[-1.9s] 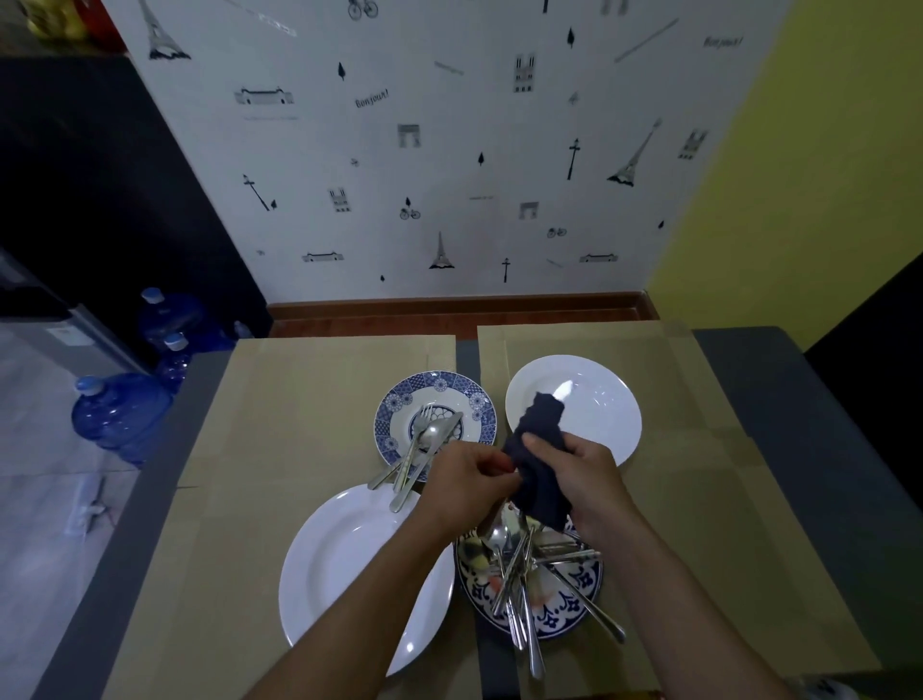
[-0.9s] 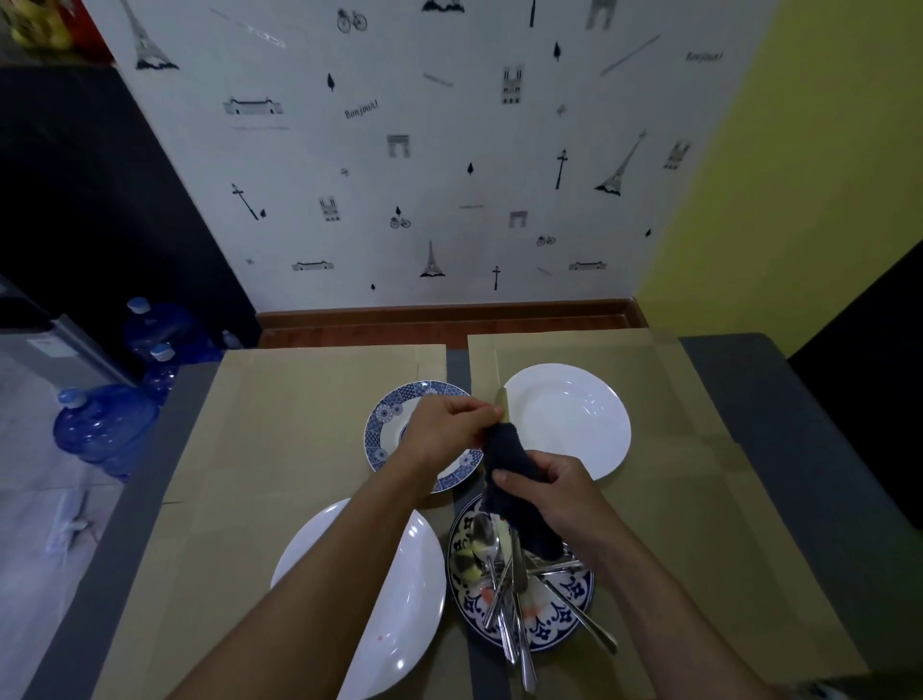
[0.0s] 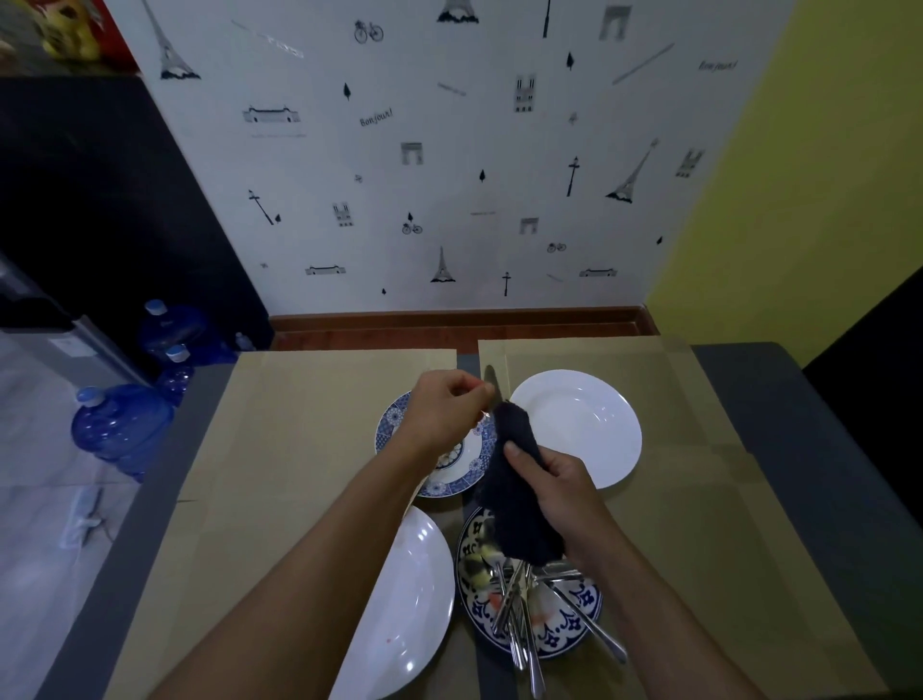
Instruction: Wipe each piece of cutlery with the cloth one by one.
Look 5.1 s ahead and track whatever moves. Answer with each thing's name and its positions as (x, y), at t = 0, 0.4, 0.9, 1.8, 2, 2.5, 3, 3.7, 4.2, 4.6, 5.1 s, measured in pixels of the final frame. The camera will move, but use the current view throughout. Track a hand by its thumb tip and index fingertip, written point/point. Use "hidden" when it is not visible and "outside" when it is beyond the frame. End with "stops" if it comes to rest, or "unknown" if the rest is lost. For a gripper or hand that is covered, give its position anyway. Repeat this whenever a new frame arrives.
dark blue cloth: (516, 485) (517, 498) (529, 492) (536, 479) (539, 472) (550, 473) (551, 475) (581, 501) (593, 525) (575, 532) (546, 475)
steel table knife: (508, 445) (509, 454) (483, 429) (517, 476) (516, 475) (441, 469) (434, 471) (439, 481) stops
steel spoon: hidden hidden hidden hidden hidden (503, 593) (503, 593) (503, 593) (499, 582) (485, 553) (518, 520)
left hand: (486, 384)/(492, 397) (490, 393)/(497, 406) (466, 370)/(475, 380) (512, 490)/(506, 486) (499, 498)/(501, 494) (430, 480)/(437, 489) (424, 488)/(427, 494) (495, 527)/(485, 547) (499, 578)/(493, 596) (491, 537)/(493, 549) (524, 498)/(531, 508)
right hand: (506, 447)/(493, 456) (498, 459)/(490, 466) (518, 446)/(506, 461) (519, 438)/(515, 444) (535, 428)/(529, 437) (548, 431)/(543, 438) (549, 434)/(542, 442) (579, 452)/(564, 462) (581, 504)/(577, 503) (557, 498)/(567, 497) (545, 480)/(532, 469)

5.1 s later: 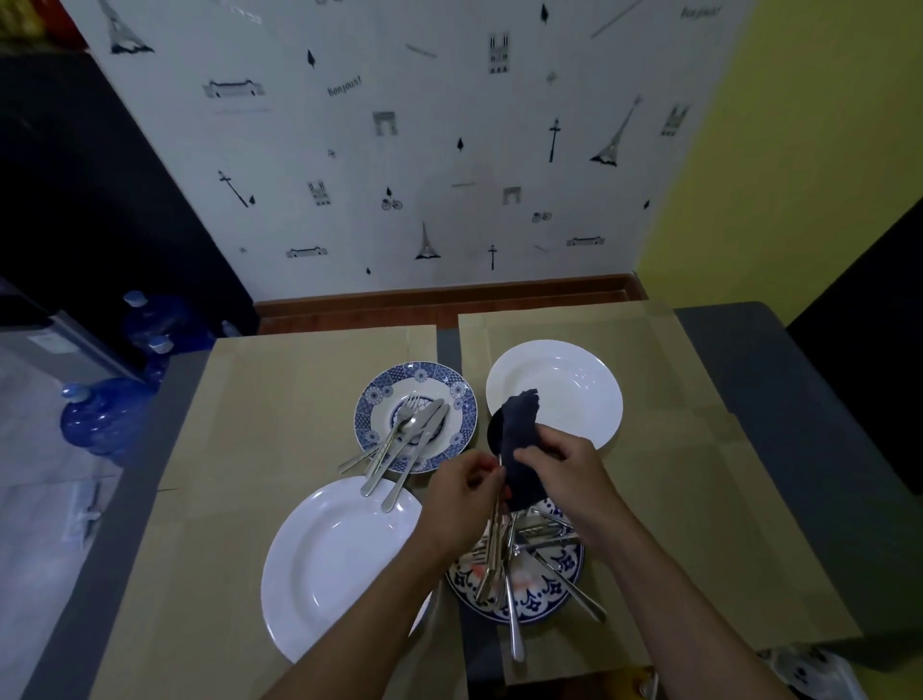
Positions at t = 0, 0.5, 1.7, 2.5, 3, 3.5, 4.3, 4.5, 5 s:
dark blue cloth: (519, 445) (521, 458) (524, 451) (513, 483) (529, 454) (521, 472) (510, 480) (521, 455) (523, 464)
steel spoon: (496, 491) (495, 498) (485, 466) (493, 479) (503, 480) (500, 465) (494, 458) (514, 476) (500, 471)
left hand: (498, 469)/(505, 478) (502, 472)/(508, 480) (488, 455)/(494, 465) (501, 466)/(514, 467) (514, 452)/(526, 459) (483, 416)/(492, 426) (474, 384)/(480, 392) (487, 398)/(500, 403) (500, 417)/(508, 405)
right hand: (518, 449)/(504, 440) (510, 435)/(529, 423) (542, 434)/(517, 407) (491, 441)/(494, 429) (528, 399)/(523, 404) (502, 428)/(502, 419) (483, 435)/(486, 431) (503, 399)/(502, 406) (511, 407)/(509, 415)

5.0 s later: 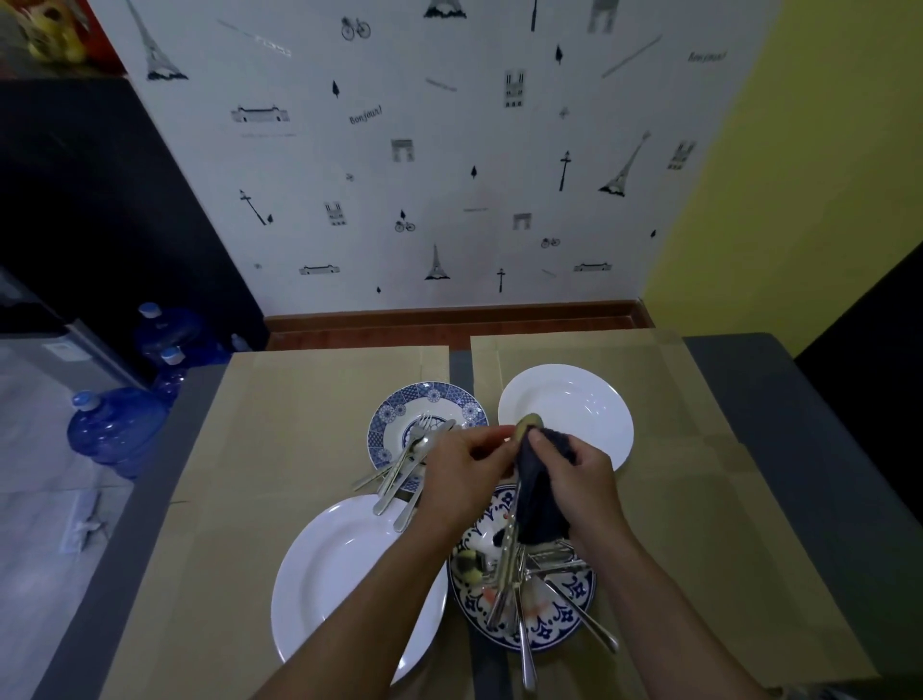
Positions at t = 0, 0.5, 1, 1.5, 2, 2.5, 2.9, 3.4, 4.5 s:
dark blue cloth: (539, 488) (522, 513) (535, 489) (528, 483) (551, 484) (593, 513) (594, 515) (610, 525) (567, 502)
steel spoon: (516, 494) (472, 483) (428, 474) (437, 469) stops
steel fork: hidden hidden (508, 556) (508, 556) (508, 556) (508, 556) (508, 556) (525, 557) (534, 489)
left hand: (518, 441)/(527, 429) (481, 434)/(484, 435) (427, 451)/(438, 445) (439, 457)/(441, 450) (486, 524)/(486, 515) (497, 578)/(492, 590) (508, 561)/(500, 556) (524, 553)/(524, 563) (534, 480)/(537, 481)
right hand: (529, 430)/(526, 438) (497, 463)/(509, 460) (517, 451)/(530, 446) (517, 462)/(520, 451) (548, 456)/(548, 449) (590, 475)/(591, 476) (590, 476)/(593, 475) (605, 487)/(605, 487) (562, 477)/(560, 466)

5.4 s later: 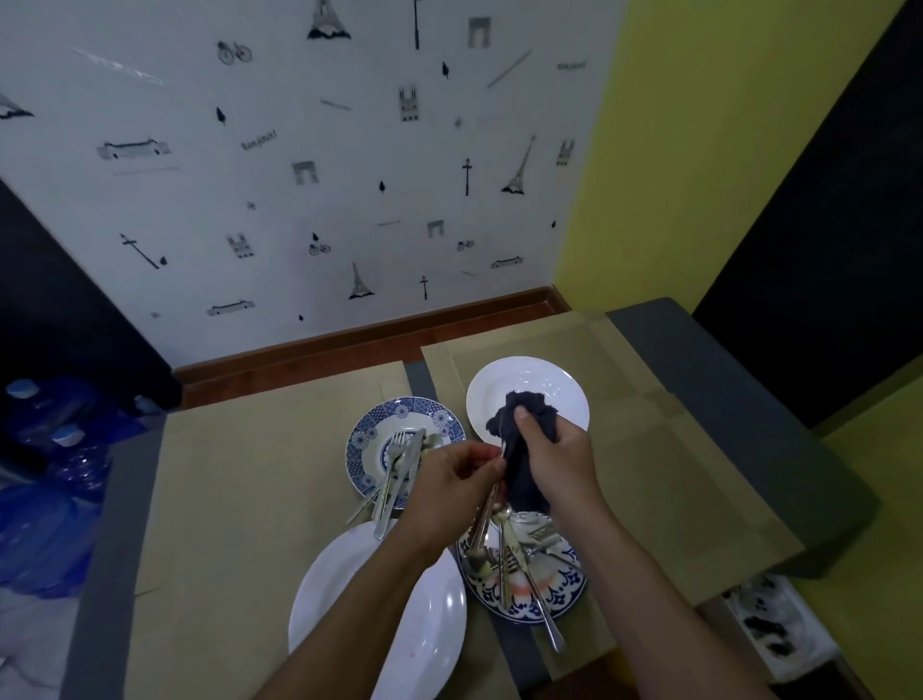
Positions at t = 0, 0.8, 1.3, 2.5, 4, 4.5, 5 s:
dark blue cloth: (522, 447) (511, 475) (514, 472) (512, 478) (538, 475) (509, 475) (534, 459)
steel fork: (495, 483) (481, 492) (492, 478) (509, 508) (503, 503) (458, 469) (390, 474)
left hand: (499, 462)/(509, 462) (480, 466)/(491, 480) (485, 385)/(484, 395) (484, 416)/(495, 435) (505, 490)/(511, 492) (469, 452)/(475, 459) (394, 472)/(403, 484)
right hand: (517, 411)/(508, 421) (493, 437)/(492, 441) (484, 450)/(487, 446) (488, 416)/(485, 449) (512, 443)/(522, 455) (506, 439)/(503, 443) (526, 424)/(522, 430)

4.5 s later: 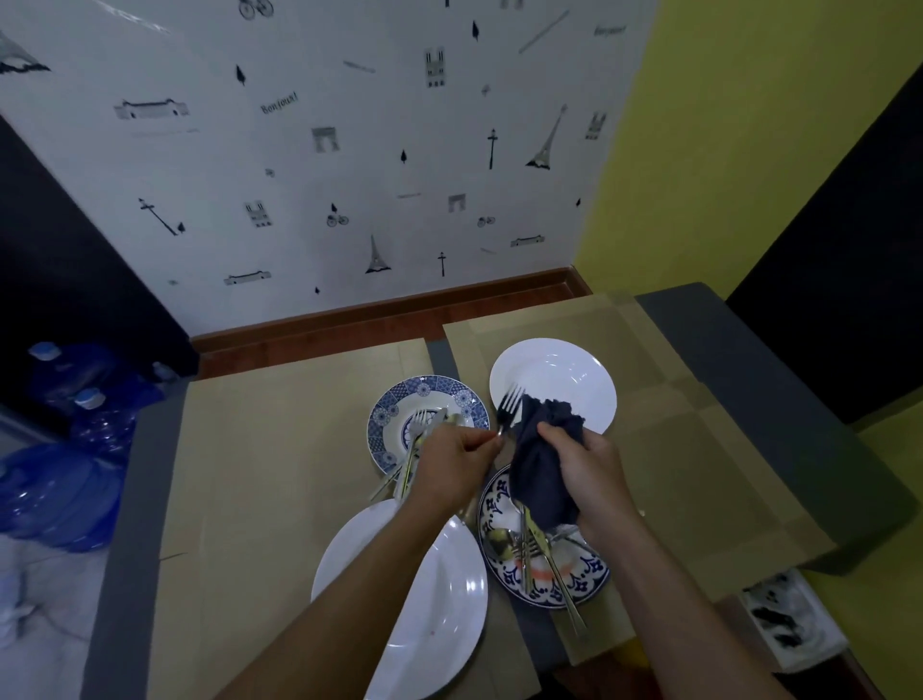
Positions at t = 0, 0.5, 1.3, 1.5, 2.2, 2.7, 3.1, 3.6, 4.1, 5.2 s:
dark blue cloth: (541, 462) (565, 446) (583, 445) (604, 451) (643, 483) (619, 483) (578, 440) (557, 446) (560, 463) (549, 471)
steel fork: (487, 453) (414, 450) stops
steel spoon: hidden (524, 523) (524, 523) (524, 523) (524, 523) (529, 496) (550, 484) (533, 477) stops
left hand: (500, 436)/(505, 443) (417, 451)/(426, 464) (438, 456)/(437, 450) (481, 472)/(482, 470) (530, 528)/(526, 535) (531, 502)/(532, 502) (553, 481)/(555, 485) (535, 471)/(539, 472) (529, 477)/(533, 477) (518, 392)/(523, 390)
right hand: (540, 424)/(536, 428) (558, 410)/(552, 415) (574, 411)/(569, 415) (593, 419)/(591, 422) (632, 453)/(628, 460) (615, 443)/(608, 473) (571, 431)/(570, 429) (553, 434)/(552, 417) (534, 429)/(544, 445) (510, 438)/(516, 447)

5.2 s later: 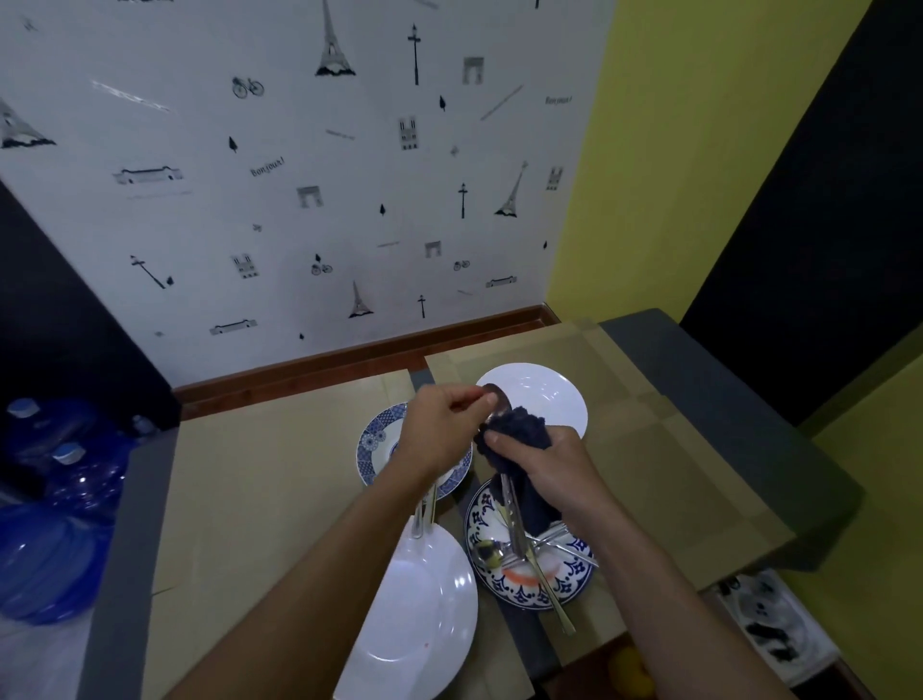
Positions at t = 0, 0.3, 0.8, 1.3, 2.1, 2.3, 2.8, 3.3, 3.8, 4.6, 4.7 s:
dark blue cloth: (522, 462) (527, 496) (525, 451) (511, 462) (519, 474) (529, 465) (544, 446) (543, 452) (585, 484) (591, 514) (575, 514)
steel spoon: (506, 465) (480, 433) (534, 390) (518, 386) (482, 401) (446, 401) (415, 395) (417, 389) (419, 403) stops
steel table knife: (541, 574) (541, 574) (541, 574) (541, 574) (541, 574) (541, 574) (541, 574) (541, 574) (541, 574) (538, 507) (542, 483)
left hand: (490, 393)/(495, 393) (445, 365)/(442, 359) (496, 451)/(493, 455) (481, 438)/(492, 453) (458, 439)/(463, 444) (431, 430)/(435, 434) (398, 434)/(399, 438) (414, 437)/(416, 439) (510, 529)/(503, 544) (543, 510)/(545, 523) (550, 488)/(553, 504)
right hand: (485, 435)/(492, 444) (492, 472)/(497, 472) (504, 411)/(512, 422) (488, 424)/(491, 431) (498, 442)/(504, 445) (508, 434)/(513, 436) (523, 422)/(527, 425) (524, 420)/(531, 420) (570, 441)/(574, 443) (585, 475)/(579, 484) (563, 472)/(558, 486)

